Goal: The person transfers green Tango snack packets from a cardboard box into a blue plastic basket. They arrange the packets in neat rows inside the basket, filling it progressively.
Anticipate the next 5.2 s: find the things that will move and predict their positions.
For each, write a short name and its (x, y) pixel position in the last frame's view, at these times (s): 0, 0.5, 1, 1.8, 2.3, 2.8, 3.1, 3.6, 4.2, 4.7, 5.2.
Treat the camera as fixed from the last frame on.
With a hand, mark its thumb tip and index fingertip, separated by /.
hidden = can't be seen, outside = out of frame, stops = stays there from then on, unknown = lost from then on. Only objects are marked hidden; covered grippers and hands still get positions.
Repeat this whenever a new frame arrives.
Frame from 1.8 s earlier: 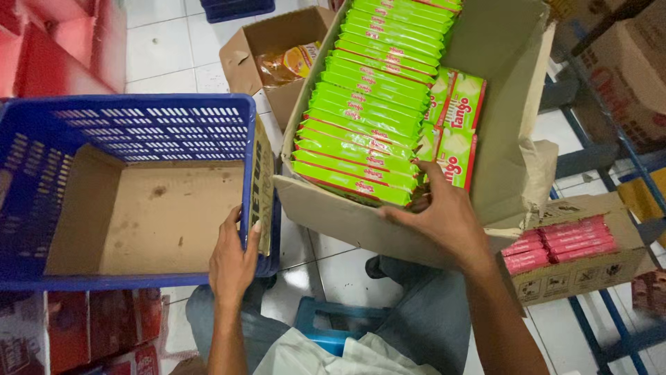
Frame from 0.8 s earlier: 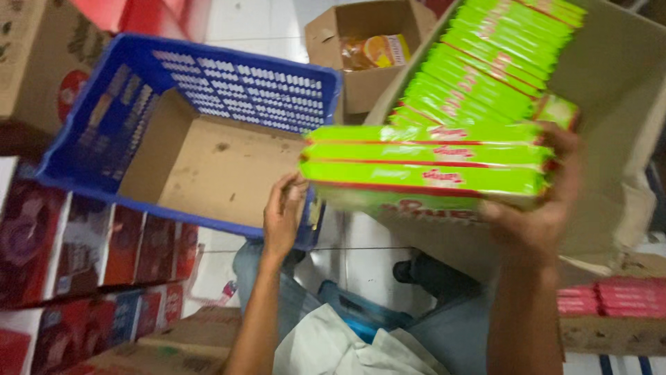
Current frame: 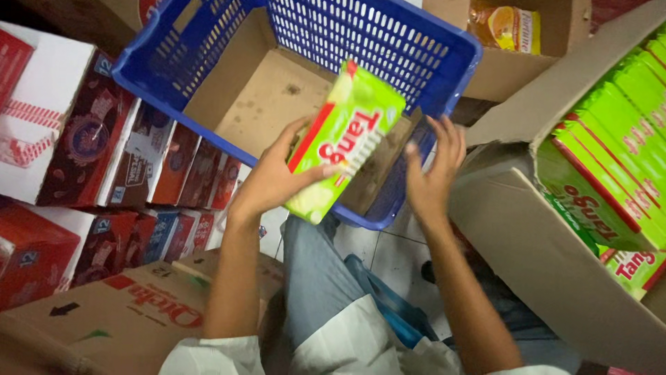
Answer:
blue plastic basket: (297, 94) (300, 86) (328, 73) (338, 77) (336, 87) (316, 90) (313, 87) (315, 85) (310, 80) (297, 77) (304, 81)
bunch of green Tango packets: (346, 141) (354, 144) (365, 145) (391, 149) (392, 146) (396, 137) (393, 130) stops
bunch of green Tango packets: (598, 187) (598, 187) (598, 187) (598, 187) (598, 187) (598, 187) (598, 187) (584, 169) (568, 173) (595, 176) (648, 121)
left hand: (358, 127)/(334, 84) (360, 145)/(337, 127) (374, 153)/(354, 125) (389, 139)/(385, 123) (390, 147)/(379, 139) (364, 178)/(360, 156) (388, 155)/(394, 141) (394, 175)/(397, 164) (401, 172)/(403, 164) (402, 171)/(400, 161) (417, 154)/(417, 142)
right hand: (399, 165)/(450, 131) (389, 172)/(445, 147) (382, 169)/(424, 142) (387, 164)/(428, 140) (389, 162)/(428, 139) (387, 190)/(395, 154) (529, 238)/(507, 213) (595, 220)/(650, 178) (571, 229)/(634, 196) (616, 240)/outside (612, 183)/outside

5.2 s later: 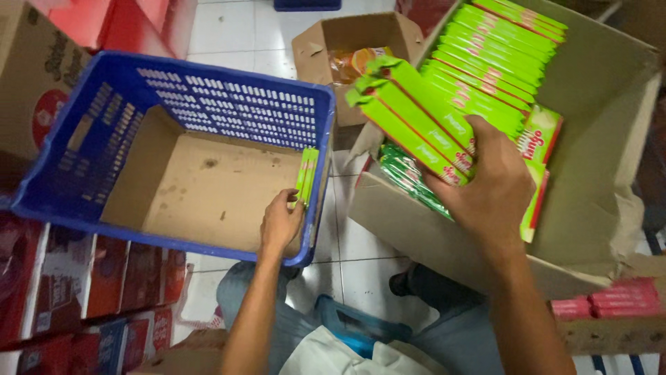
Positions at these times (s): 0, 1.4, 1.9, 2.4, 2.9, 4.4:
blue plastic basket: (187, 165) (187, 165) (210, 148) (217, 147) (217, 148) (211, 177)
bunch of green Tango packets: (416, 120) (254, 172) (285, 176) (290, 174) (288, 169) (283, 166)
left hand: (310, 190)/(308, 180) (263, 173)/(242, 168) (292, 173)/(274, 167) (301, 175)/(276, 164) (303, 165)/(276, 160) (156, 214)/(152, 221)
right hand: (402, 170)/(444, 119) (267, 191)/(265, 182) (263, 178)/(264, 178) (265, 178)/(265, 179) (270, 181)/(269, 183) (312, 177)/(312, 165)

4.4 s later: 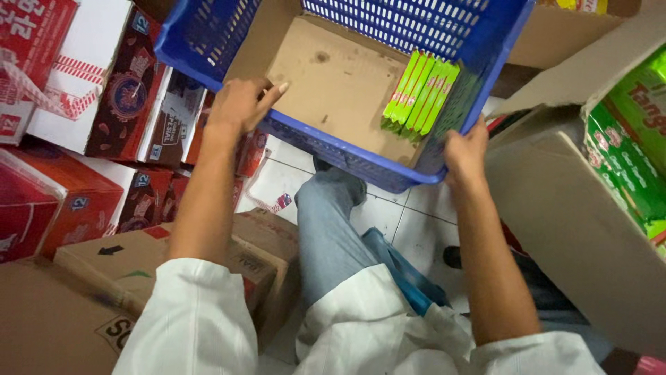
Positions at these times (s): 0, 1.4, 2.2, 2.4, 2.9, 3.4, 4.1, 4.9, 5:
blue plastic basket: (343, 68) (326, 76) (316, 80) (317, 74) (317, 54) (329, 58) (329, 43) stops
bunch of green Tango packets: (640, 94) (640, 94) (640, 94) (640, 94) (640, 94) outside outside outside outside
light blue plastic stool: (406, 273) (406, 273) (392, 261) (391, 246) (399, 247) stops
left hand: (283, 89)/(274, 95) (282, 83)/(281, 90) (281, 104)/(274, 108) (281, 93)/(276, 103) (263, 114)/(260, 120) (320, 110)/(318, 98) (419, 100)/(414, 87) (455, 79)/(457, 70) (452, 44)/(463, 41)
right hand: (452, 109)/(459, 95) (403, 215)/(409, 206) (350, 258)/(353, 263) (348, 238)/(349, 244) (485, 249)/(473, 230) (650, 168)/outside (653, 163)/outside outside (645, 7)/outside

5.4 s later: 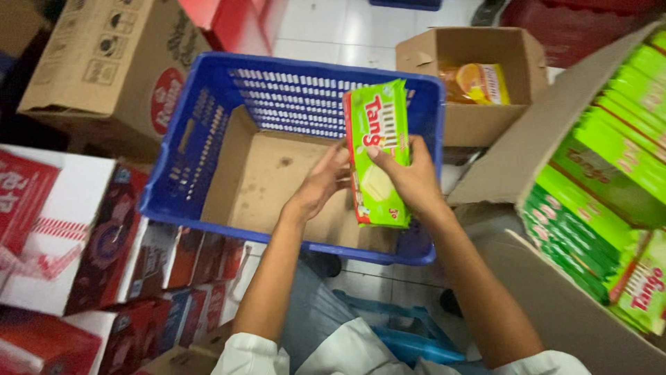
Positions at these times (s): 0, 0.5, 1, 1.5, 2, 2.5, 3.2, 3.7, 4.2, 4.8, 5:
bunch of green Tango packets: (379, 153) (317, 158) (339, 170) (349, 171) (342, 170) (345, 170) (345, 169) (344, 165) (345, 168) (348, 164) (346, 162)
left hand: (369, 165)/(362, 143) (327, 163)/(299, 146) (349, 164)/(327, 152) (351, 169)/(336, 160) (345, 158)/(334, 154) (349, 157)/(335, 159) (341, 159)/(332, 157) (329, 178)/(345, 189) (331, 200)/(336, 192) (328, 151)/(331, 157) (378, 160)/(365, 152)
right hand: (368, 155)/(381, 148) (393, 188)/(405, 169) (387, 180)/(395, 164) (380, 179)/(389, 164) (387, 173)/(402, 157) (404, 179)/(419, 155) (407, 215)/(427, 186) (420, 243)/(440, 212) (410, 233)/(427, 204) (405, 251)/(414, 216) (486, 265)/(478, 249)

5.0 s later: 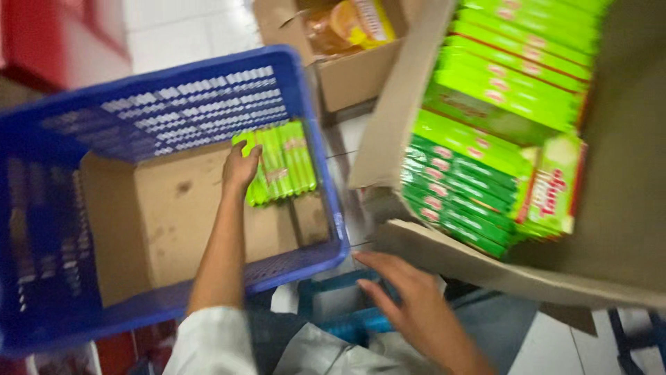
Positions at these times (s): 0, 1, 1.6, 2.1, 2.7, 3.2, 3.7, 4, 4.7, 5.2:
blue plastic basket: (166, 208) (166, 208) (166, 208) (166, 208) (166, 208) (172, 198) (176, 195) (180, 193) (184, 193) (175, 194)
bunch of green Tango packets: (505, 92) (471, 94) (476, 111) (402, 91) (228, 212) (189, 203) (220, 181) (223, 167) (230, 171) (230, 172)
left hand: (266, 163)/(253, 156) (318, 197)/(298, 185) (309, 194)/(297, 182) (258, 175)/(226, 139) (213, 244)/(197, 201) (189, 214)/(154, 211) (232, 181)/(202, 183) (235, 175)/(210, 176) (233, 169)/(215, 177) (236, 170)/(211, 166)
right hand: (385, 271)/(374, 254) (492, 147)/(534, 87) (523, 179)/(560, 117) (428, 191)/(450, 96) (239, 227)/(203, 190) (287, 243)/(286, 206) (278, 235)/(281, 206) (279, 230)/(281, 206) stops

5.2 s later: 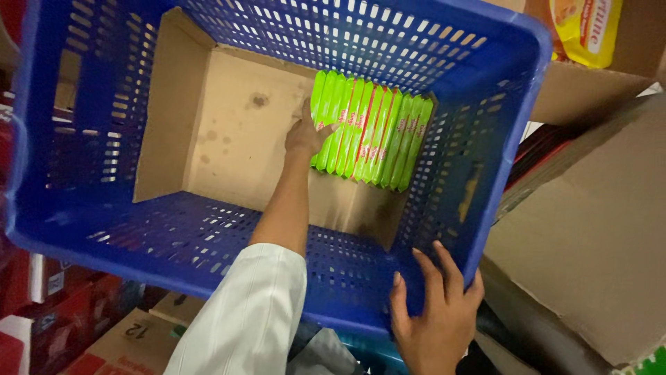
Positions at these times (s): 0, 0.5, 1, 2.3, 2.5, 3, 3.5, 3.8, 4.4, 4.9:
blue plastic basket: (276, 146) (270, 143) (260, 138) (259, 104) stops
bunch of green Tango packets: (325, 118) (327, 116) (325, 118) (333, 130) stops
left hand: (336, 124)/(307, 98) (354, 135)/(310, 96) (345, 139)/(313, 101) (415, 227)/(409, 199) (421, 231)/(411, 201) (422, 234)/(411, 206) (415, 228)/(404, 199) (415, 229)/(406, 199) (413, 223)/(410, 198) (434, 237)/(427, 206)
right hand: (398, 278)/(413, 255) (400, 278)/(416, 255) (402, 275)/(413, 254) outside outside outside outside outside outside outside

